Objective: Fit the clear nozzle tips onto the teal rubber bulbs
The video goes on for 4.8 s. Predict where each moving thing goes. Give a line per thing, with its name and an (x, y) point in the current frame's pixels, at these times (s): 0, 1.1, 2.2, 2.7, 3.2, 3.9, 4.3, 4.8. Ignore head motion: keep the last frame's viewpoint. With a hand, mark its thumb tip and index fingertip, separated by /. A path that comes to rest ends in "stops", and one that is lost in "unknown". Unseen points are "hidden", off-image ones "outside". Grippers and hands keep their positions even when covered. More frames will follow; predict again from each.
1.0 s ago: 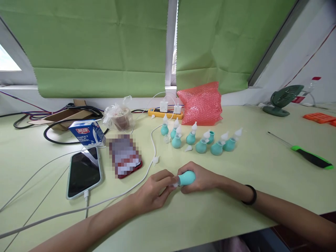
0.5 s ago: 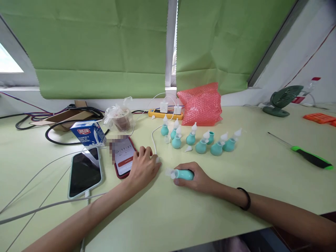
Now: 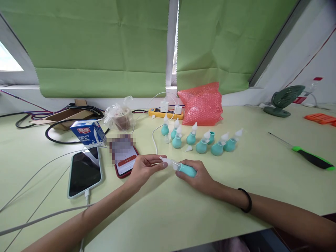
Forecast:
teal rubber bulb with clear collar: (187, 170) (187, 179) (187, 174) (196, 148) (198, 140) (199, 131) stops
translucent nozzle tip: (166, 161) (169, 167) (172, 159) (202, 135) (202, 128) (202, 121) stops
clear plastic collar: (167, 139) (167, 139) (167, 139) (167, 139) (167, 139) (167, 139) (168, 148) (170, 165)
left hand: (168, 165)/(168, 159) (167, 164)/(167, 168) (164, 160)/(167, 160) (156, 166)/(154, 170) (154, 170)/(156, 172) (166, 174)/(169, 176) (167, 178)/(171, 180) (164, 170)/(166, 165)
right hand: (177, 173)/(178, 173) (176, 175)/(180, 182) (179, 169)/(178, 172) (194, 148)/(195, 145) unknown

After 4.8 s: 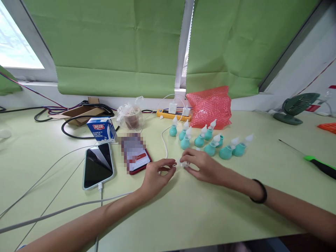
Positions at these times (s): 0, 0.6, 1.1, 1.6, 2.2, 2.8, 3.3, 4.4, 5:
clear plastic collar: (182, 165) (184, 172) (184, 173) (184, 173) (183, 172) (183, 172) (181, 177) (181, 176) (178, 173)
left hand: (175, 169)/(178, 164) (182, 173)/(185, 170) (182, 174)/(185, 172) (182, 174)/(185, 170) (179, 174)/(187, 170) (181, 181)/(187, 168) (188, 183)/(188, 171) (189, 184)/(188, 182) (185, 178)/(183, 173)
right hand: (186, 165)/(181, 165) (183, 179)/(183, 169) (182, 180)/(184, 170) (183, 180)/(185, 169) (183, 178)/(183, 168) (184, 176)/(186, 168) (186, 181)/(189, 181) (187, 182)/(191, 183) (237, 117)/(234, 111)

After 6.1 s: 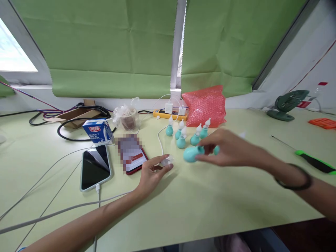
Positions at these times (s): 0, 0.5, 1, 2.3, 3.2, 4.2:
teal rubber bulb: (192, 154) (166, 168) (170, 173) (169, 182) (172, 181) (169, 179)
clear plastic collar: (167, 162) (175, 164) (183, 165) (180, 177) (182, 176) (179, 173)
left hand: (171, 165)/(171, 156) (175, 168)/(177, 157) (179, 176)/(179, 171) (177, 185)/(177, 178) (180, 181)/(177, 177) (180, 180)/(177, 173)
right hand: (198, 157)/(205, 157) (174, 170)/(170, 156) (186, 170)/(182, 163) (182, 183)/(177, 176) (184, 180)/(182, 175) (199, 154)/(194, 151)

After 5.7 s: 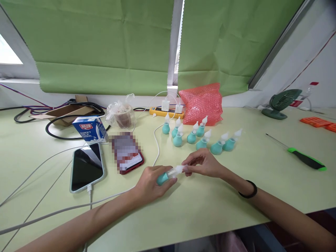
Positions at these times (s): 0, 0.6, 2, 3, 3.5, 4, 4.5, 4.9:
teal rubber bulb: (162, 178) (163, 181) (158, 172) (166, 135) stops
clear plastic collar: (172, 172) (173, 176) (166, 165) (167, 127) stops
translucent nozzle tip: (180, 169) (180, 173) (170, 160) (168, 122) stops
teal rubber bulb with clear collar: (177, 141) (177, 141) (177, 141) (177, 141) (177, 141) (178, 142) (174, 193) (171, 187)
teal rubber bulb: (175, 133) (175, 133) (175, 133) (175, 133) (175, 133) (175, 135) (165, 171) (166, 174)
translucent nozzle tip: (178, 122) (178, 122) (178, 122) (178, 122) hidden hidden hidden (179, 166)
translucent nozzle tip: (181, 129) (181, 129) (181, 129) (181, 129) (181, 129) (180, 129) (189, 171) (185, 172)
left hand: (175, 179)/(175, 170) (176, 183)/(176, 173) (168, 172)/(167, 165) (165, 174)/(170, 164) (165, 175)/(171, 168) (166, 174)/(170, 168) (182, 203)/(171, 157) (174, 193)/(174, 164)
right hand: (185, 173)/(182, 168) (187, 178)/(185, 177) (168, 163)/(166, 164) (168, 113)/(170, 107) (178, 123)/(180, 128) (177, 128)/(180, 130) (176, 164)/(188, 170) (178, 157)/(186, 166)

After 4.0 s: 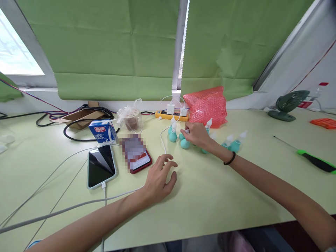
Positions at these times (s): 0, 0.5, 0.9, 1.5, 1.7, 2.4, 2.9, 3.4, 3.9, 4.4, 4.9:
teal rubber bulb with clear collar: (185, 143) (183, 189) (180, 185) (177, 183) (178, 185) (169, 174) (168, 184) (171, 186) (166, 188) stops
teal rubber bulb: (182, 137) (174, 169) (175, 173) (174, 172) (175, 175) (178, 178) (180, 181) (183, 183) (180, 190) (180, 188) (180, 185)
translucent nozzle tip: hidden hidden (188, 164) (187, 166) (188, 164) (175, 146) stops
translucent nozzle tip: (187, 131) (196, 169) (193, 170) (190, 173) (193, 171) (190, 162) (188, 156) stops
left hand: (174, 173)/(178, 168) (191, 200)/(179, 157) (182, 191)/(182, 163) (173, 190)/(180, 166) (174, 191)/(182, 169) (174, 179)/(178, 167) (176, 176)/(179, 168) (183, 175)/(181, 171) (180, 175)/(185, 178) (179, 172)/(183, 173) (180, 169)/(184, 171)
right hand: (183, 130)/(186, 132) (184, 163)/(195, 169) (185, 157)/(193, 165) (183, 157)/(192, 169) (184, 152)/(190, 167) (188, 156)/(187, 154) (180, 174)/(187, 174) (181, 169)/(190, 173) (183, 173)/(182, 171) (188, 170)/(183, 169) (185, 168)/(183, 170)

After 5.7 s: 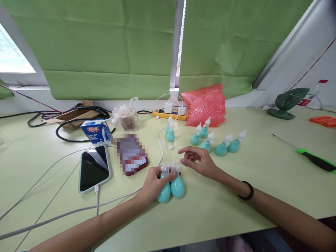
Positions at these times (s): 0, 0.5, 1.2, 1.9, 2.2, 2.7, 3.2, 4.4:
teal rubber bulb with clear collar: (164, 191) (166, 191) (171, 196) (163, 178) (159, 176) (162, 183) (163, 178) (172, 191)
teal rubber bulb: (177, 187) (179, 188) (184, 190) (173, 172) (170, 168) (186, 143) stops
clear plastic collar: (175, 167) (181, 168) (191, 155) (179, 153) stops
left hand: (178, 173)/(179, 176) (185, 184)/(183, 184) (187, 198)/(191, 189) (176, 175)/(177, 166) (172, 171)/(173, 164) (164, 172)/(166, 168) (173, 174)/(169, 179) (174, 176)/(173, 173)
right hand: (180, 162)/(178, 157) (179, 169)/(181, 166) (188, 147)/(190, 156) (178, 157)/(174, 149) (178, 180)/(173, 164) (186, 147)/(189, 140) (189, 146)/(192, 135) (180, 174)/(176, 170)

